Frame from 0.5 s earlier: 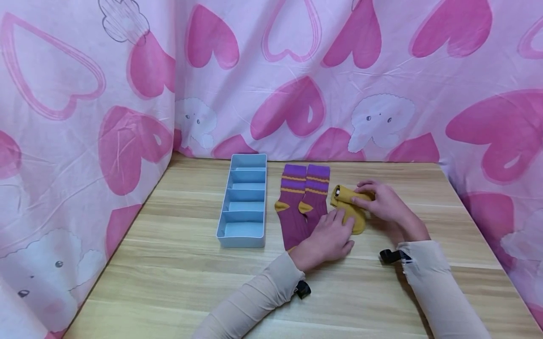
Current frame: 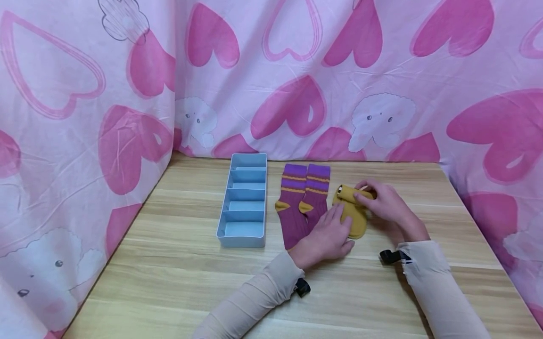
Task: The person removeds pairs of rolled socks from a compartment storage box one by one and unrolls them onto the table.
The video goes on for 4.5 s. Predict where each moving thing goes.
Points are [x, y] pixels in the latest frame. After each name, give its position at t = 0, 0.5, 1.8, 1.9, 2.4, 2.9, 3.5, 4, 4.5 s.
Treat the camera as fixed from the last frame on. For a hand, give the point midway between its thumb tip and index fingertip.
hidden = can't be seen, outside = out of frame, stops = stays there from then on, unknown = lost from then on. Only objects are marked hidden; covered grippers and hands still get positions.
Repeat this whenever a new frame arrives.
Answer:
yellow sock with striped cuff: [355, 209] [356, 213] [359, 217] stops
left hand: [354, 233] [356, 231] [360, 244] [360, 244] [363, 248] [364, 251] [367, 254] [364, 258] [362, 258]
right hand: [357, 193] [360, 194] [357, 195] [358, 193] [357, 193] [356, 197] [360, 191] [358, 194] [358, 182]

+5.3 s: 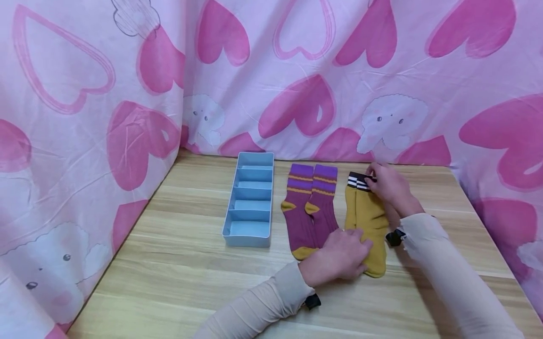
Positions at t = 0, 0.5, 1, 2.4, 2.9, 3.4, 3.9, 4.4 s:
yellow sock with striped cuff: [369, 219] [369, 220] [372, 226] [375, 229] [387, 225] [389, 226] [392, 222] [395, 222]
yellow sock with striped cuff: [350, 212] [350, 212] [350, 208] [356, 208] [362, 210] stops
left hand: [369, 262] [368, 260] [364, 243] [359, 238] [364, 241] [365, 243] [370, 254] [382, 261]
right hand: [370, 178] [371, 185] [372, 199] [381, 200] [394, 199] [390, 199] stops

